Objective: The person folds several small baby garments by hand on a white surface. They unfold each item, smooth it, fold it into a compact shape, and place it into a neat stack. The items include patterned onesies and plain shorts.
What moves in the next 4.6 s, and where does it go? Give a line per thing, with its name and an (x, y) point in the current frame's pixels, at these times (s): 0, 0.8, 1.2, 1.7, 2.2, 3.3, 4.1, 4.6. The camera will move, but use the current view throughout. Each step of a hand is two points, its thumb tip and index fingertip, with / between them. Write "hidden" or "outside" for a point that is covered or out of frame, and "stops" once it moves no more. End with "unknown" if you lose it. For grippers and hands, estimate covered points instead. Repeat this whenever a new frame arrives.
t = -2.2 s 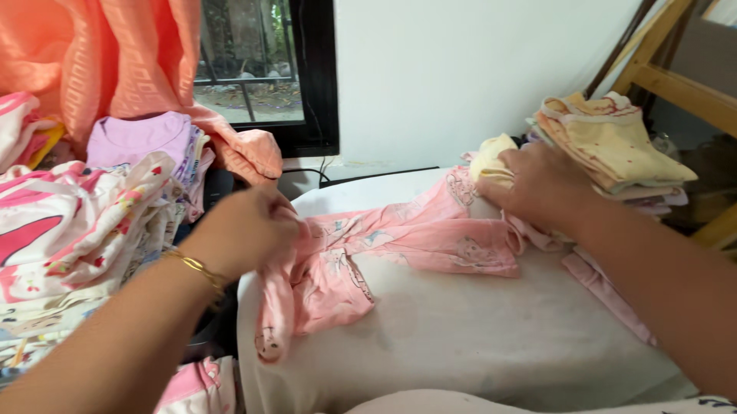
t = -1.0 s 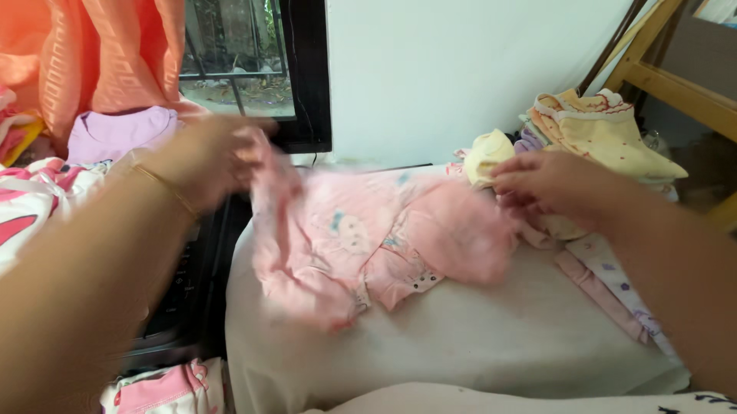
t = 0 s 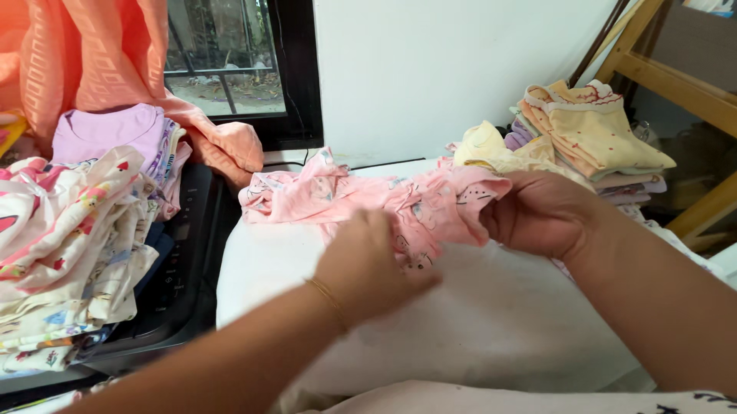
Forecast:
pink bunny-print baby romper: (386, 209) (376, 221) (380, 257) (331, 191) (356, 269) (427, 268) (430, 207) (360, 251)
left hand: (425, 279)/(386, 235) (305, 233)/(329, 245) (319, 230)/(315, 211) (239, 100)/(251, 104) (344, 164)/(337, 163) (396, 217)/(376, 240) (441, 258)/(413, 228) (326, 182)/(314, 164)
right hand: (482, 179)/(470, 174) (509, 156)/(498, 162) (437, 238)/(435, 211) (446, 171)/(437, 173) (355, 218)/(341, 220) (416, 176)/(388, 168) (384, 135)/(372, 140) (335, 193)/(322, 203)

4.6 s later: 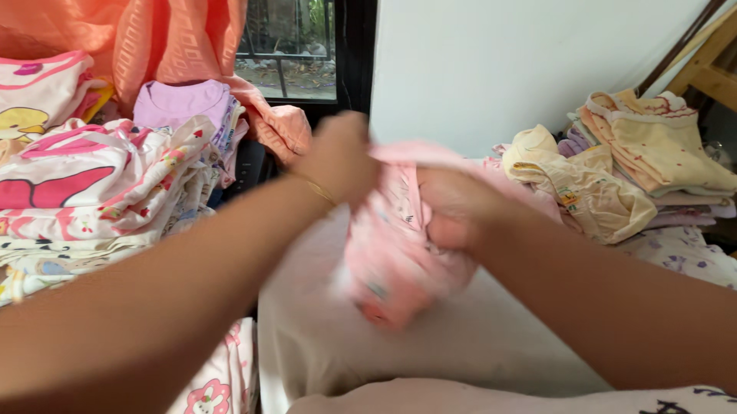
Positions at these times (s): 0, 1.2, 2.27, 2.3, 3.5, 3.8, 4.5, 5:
pink bunny-print baby romper: (403, 236) (414, 188) (393, 148) (393, 149) (409, 151) (419, 170) (372, 138) (363, 154)
left hand: (374, 166)/(363, 148) (438, 110)/(459, 135) (312, 89)/(340, 103) (296, 84)/(327, 98) (377, 40)/(400, 43) (377, 106)/(374, 114) (363, 38)/(400, 55) (327, 41)/(380, 53)
right hand: (387, 176)/(372, 185) (439, 203)/(435, 192) (466, 126)/(423, 114) (483, 121)/(438, 109) (412, 165)/(399, 136) (468, 130)/(481, 122) (415, 181)/(407, 188) (449, 151)/(431, 158)

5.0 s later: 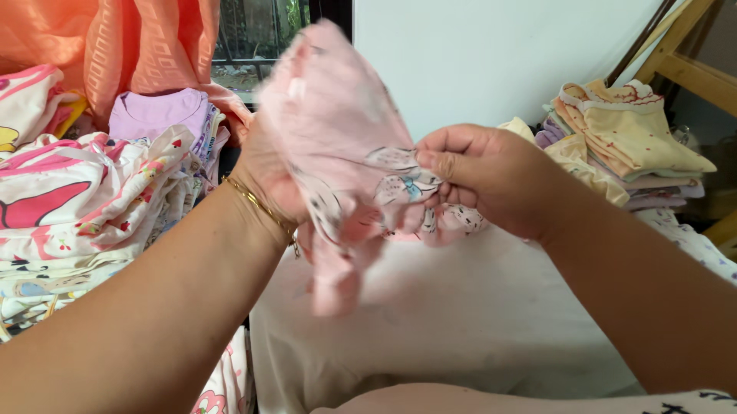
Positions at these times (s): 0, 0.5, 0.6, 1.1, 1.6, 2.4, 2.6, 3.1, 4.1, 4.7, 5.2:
pink bunny-print baby romper: (346, 161) (349, 162) (356, 168) (379, 167) (354, 157) (457, 172) (463, 180) (443, 161) (404, 189) (404, 208) (412, 268)
left hand: (306, 50)/(359, 61) (329, 49)/(392, 45) (343, 48)/(402, 46) (397, 87)/(440, 88) (415, 84)/(434, 66) (363, 194)/(347, 227) (373, 236)/(354, 243) (289, 108)/(267, 109) (363, 97)/(424, 113) (361, 115)/(388, 126) (461, 228)/(467, 224)
right hand: (431, 157)/(414, 164) (435, 157)/(425, 162) (424, 180)/(420, 184) (435, 132)/(408, 131) (409, 140)/(406, 95) (591, 21)/(538, 55) (579, 38)/(555, 75) (603, 110)/(587, 91) (461, 109)/(452, 132) (493, 138)/(500, 190) (471, 181)/(421, 193)

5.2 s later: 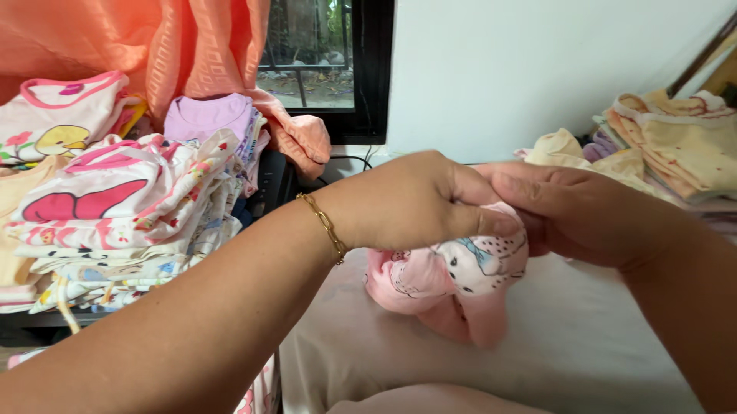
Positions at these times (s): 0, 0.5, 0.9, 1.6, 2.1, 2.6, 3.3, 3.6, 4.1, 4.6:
pink bunny-print baby romper: (449, 267) (465, 256) (460, 243) (450, 229) (446, 235) (441, 225) (439, 242) (436, 217) (438, 185) (448, 186)
left hand: (502, 227)/(507, 224) (478, 181)/(470, 178) (472, 167)/(466, 169) (468, 152)/(463, 153) (461, 165)/(462, 162) (463, 148)/(452, 136) (442, 156)/(436, 149) (410, 135)/(416, 140) (372, 104)/(397, 114) (355, 135)/(330, 135)
right hand: (512, 181)/(459, 192) (524, 251)/(509, 229) (510, 200)/(504, 190) (495, 167)/(512, 146) (517, 132)/(485, 134) (488, 137)/(479, 143) (467, 153)/(457, 159) (522, 133)/(499, 156) (542, 108)/(531, 87) (558, 135)/(548, 137)

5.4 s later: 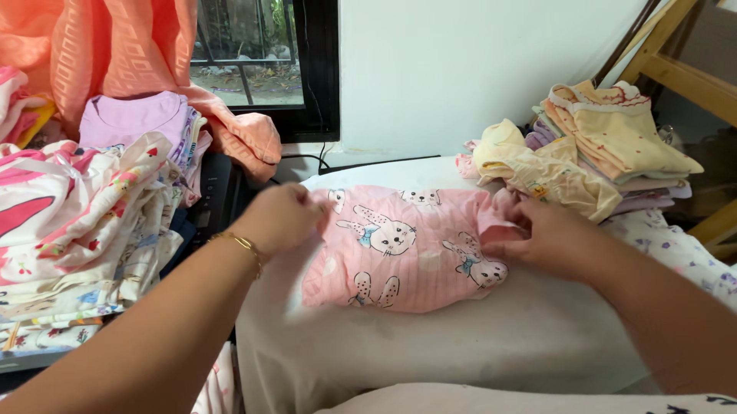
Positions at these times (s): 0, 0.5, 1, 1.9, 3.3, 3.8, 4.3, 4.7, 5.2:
pink bunny-print baby romper: (403, 247) (386, 227) (342, 183) (383, 241) (392, 248) (396, 252) (405, 227) (414, 202) (405, 125)
left hand: (323, 205)/(303, 208) (410, 205)/(415, 158) outside/(245, 5) (238, 301)/(253, 278) (268, 278)/(251, 274) (271, 267)/(252, 282) (244, 206)/(240, 226) (240, 109)/(219, 109) (283, 89)/(283, 80)
right hand: (485, 247)/(505, 224) (466, 149)/(436, 148) (458, 216)/(472, 217) (542, 276)/(525, 259) (585, 334)/(588, 332) (619, 250)/(598, 255) (648, 212)/(636, 212) (627, 216)/(612, 197) (581, 183)/(579, 166)

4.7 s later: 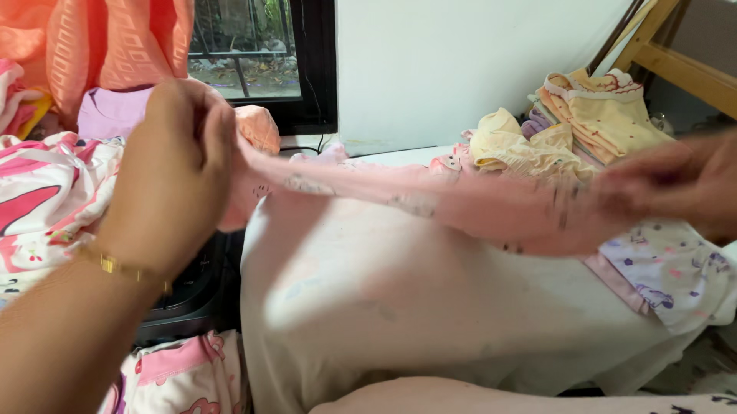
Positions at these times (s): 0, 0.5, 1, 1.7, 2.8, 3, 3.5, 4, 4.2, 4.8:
pink bunny-print baby romper: (403, 193) (394, 119) (386, 50) (389, 264) (378, 267) (377, 267) (376, 251) (362, 256) (361, 257) (386, 259)
left hand: (230, 103)/(210, 104) (273, 84)/(272, 75) (232, 186)/(246, 171) (283, 333)/(273, 331) (331, 210)/(326, 185) (328, 208)/(326, 190) (327, 169)/(316, 161) (313, 178)/(310, 169) (337, 173)/(330, 152) (447, 185)/(429, 177)
right hand: (610, 204)/(596, 186) (567, 174)/(565, 157) (562, 165)/(563, 153) (567, 247)/(561, 236) (455, 177)/(450, 155) (455, 166)/(446, 162) (508, 141)/(514, 137) (476, 168)/(484, 186) (456, 181)/(464, 188) (462, 173)/(447, 163)

